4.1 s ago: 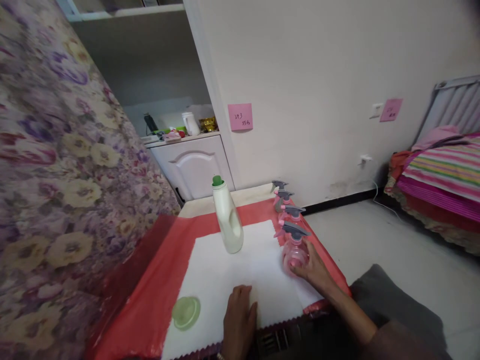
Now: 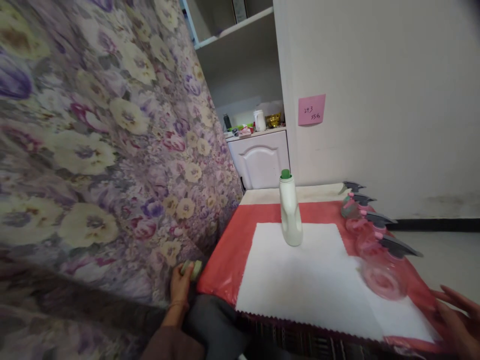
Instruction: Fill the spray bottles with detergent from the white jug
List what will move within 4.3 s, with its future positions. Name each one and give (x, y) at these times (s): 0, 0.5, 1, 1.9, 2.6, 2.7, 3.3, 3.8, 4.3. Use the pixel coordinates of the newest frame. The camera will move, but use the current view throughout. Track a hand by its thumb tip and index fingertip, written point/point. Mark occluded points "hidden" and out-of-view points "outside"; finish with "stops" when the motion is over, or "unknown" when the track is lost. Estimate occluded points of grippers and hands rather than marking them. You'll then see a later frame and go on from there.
translucent green jug cap: (192, 269) (203, 267) (214, 266) (214, 264) stops

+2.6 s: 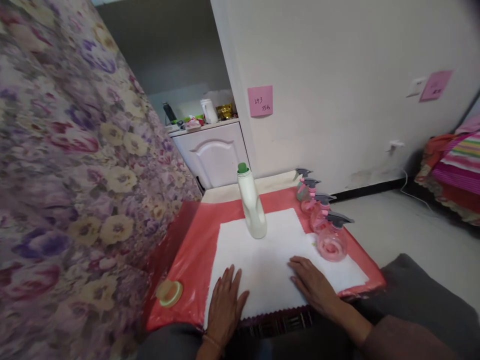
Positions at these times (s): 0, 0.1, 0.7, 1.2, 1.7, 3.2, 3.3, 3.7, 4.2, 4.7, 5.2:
left hand: (244, 292)/(241, 271) (244, 292)/(241, 270) (258, 299)/(260, 277) (269, 315)/(277, 285) (279, 318)/(282, 293) (339, 306)/(322, 269) (343, 320)/(317, 274) (333, 295)/(316, 260) (324, 295)/(306, 265) (327, 297)/(324, 278) (334, 307)/(323, 278)
right hand: (296, 277)/(287, 266) (296, 277)/(288, 267) (304, 283)/(293, 277) (302, 288)/(290, 281) (301, 292)/(289, 288) (320, 266)/(305, 274) (319, 264)/(306, 272) (321, 272)/(304, 277) unknown

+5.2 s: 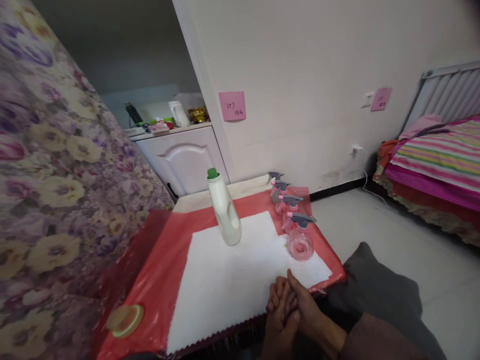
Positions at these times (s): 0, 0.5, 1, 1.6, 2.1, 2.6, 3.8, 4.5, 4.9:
white detergent jug with green spout: (225, 210) (225, 210) (225, 210) (225, 210) (225, 210) (225, 210) (225, 210) (224, 207) (216, 202)
left hand: (299, 312)/(292, 282) (295, 311)/(291, 287) (293, 309)/(292, 290) (293, 308)/(292, 289) (292, 306)/(290, 285) (270, 290)/(256, 260) (246, 265)/(222, 237) (231, 216)/(226, 212) (221, 215)/(217, 210)
right hand: (288, 269)/(282, 296) (281, 276)/(280, 293) (282, 276)/(280, 294) (286, 268)/(280, 294) (281, 271)/(275, 291) (291, 278)/(284, 248) (288, 253)/(285, 216) (280, 272)/(267, 255) (282, 273)/(269, 256)

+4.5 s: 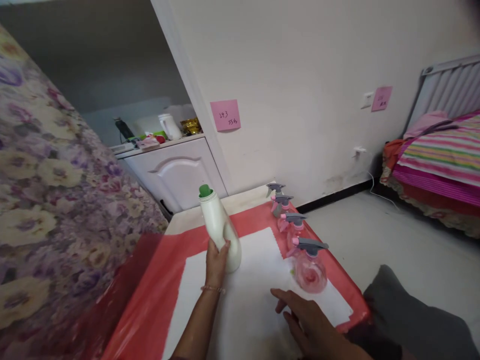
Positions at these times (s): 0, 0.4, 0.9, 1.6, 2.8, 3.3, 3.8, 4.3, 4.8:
round pink spray bottle: (310, 274) (310, 274) (310, 274) (309, 270) (292, 296) (283, 306) (283, 304) (286, 305) (287, 311)
grey and pink spray head with tube: (310, 247) (310, 247) (310, 247) (307, 245) (283, 271) (271, 290) (274, 292) (277, 291) (282, 292)
white detergent jug with green spout: (221, 230) (209, 227) (214, 262) (213, 259) stops
left hand: (228, 241)/(223, 236) (215, 243)/(211, 236) (221, 283)/(216, 272) (220, 290)/(214, 281) (252, 323)/(251, 302) (268, 300)/(265, 297) (258, 302)/(268, 291) (277, 298)/(290, 287) (287, 296)/(278, 284)
right hand: (291, 318)/(273, 295) (293, 318)/(275, 297) (293, 319)/(276, 302) (317, 270)/(320, 246) (294, 318)/(290, 273) (286, 330)/(283, 288) (287, 331)/(281, 282) stops

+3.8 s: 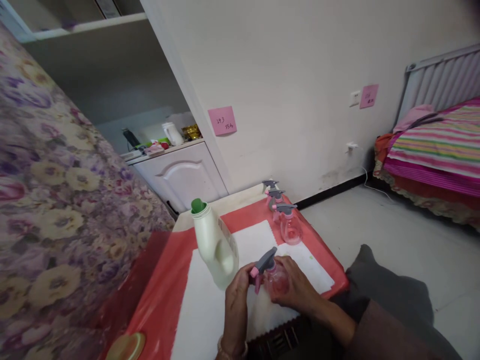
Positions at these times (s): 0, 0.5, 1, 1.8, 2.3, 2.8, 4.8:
round pink spray bottle: (276, 281) (278, 281) (279, 285) (276, 281) (276, 282) (277, 282) (252, 238)
grey and pink spray head with tube: (263, 264) (265, 262) (271, 265) (258, 250) (250, 258) (204, 271) (199, 297)
left hand: (250, 270)/(259, 265) (265, 266)/(277, 261) (275, 268)/(269, 260) (266, 259)/(258, 250) (259, 259)/(253, 249) (224, 260)/(222, 257) (190, 303)/(196, 290)
right hand: (278, 299)/(273, 261) (279, 299)/(271, 260) (278, 300)/(270, 261) (279, 300)/(270, 260) (278, 300)/(271, 261) (279, 299)/(271, 262) (252, 244)/(255, 212)

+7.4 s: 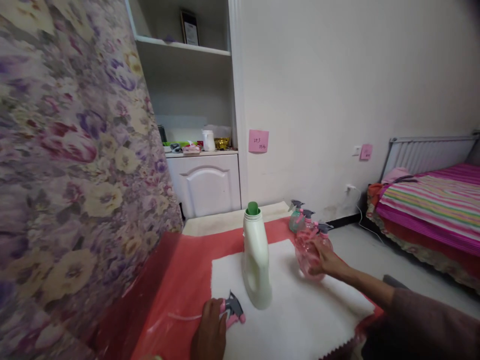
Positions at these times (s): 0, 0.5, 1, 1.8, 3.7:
round pink spray bottle: (310, 259) (333, 272) (339, 270) (339, 270) (279, 198)
left hand: (220, 311)/(225, 303) (241, 309)/(238, 310) (293, 319)/(284, 308) (299, 293)/(272, 265) (222, 313)/(226, 301)
right hand: (311, 268)/(304, 243) (328, 284)/(331, 258) (349, 284)/(354, 267) (347, 278)/(348, 241) (289, 207)/(278, 187)

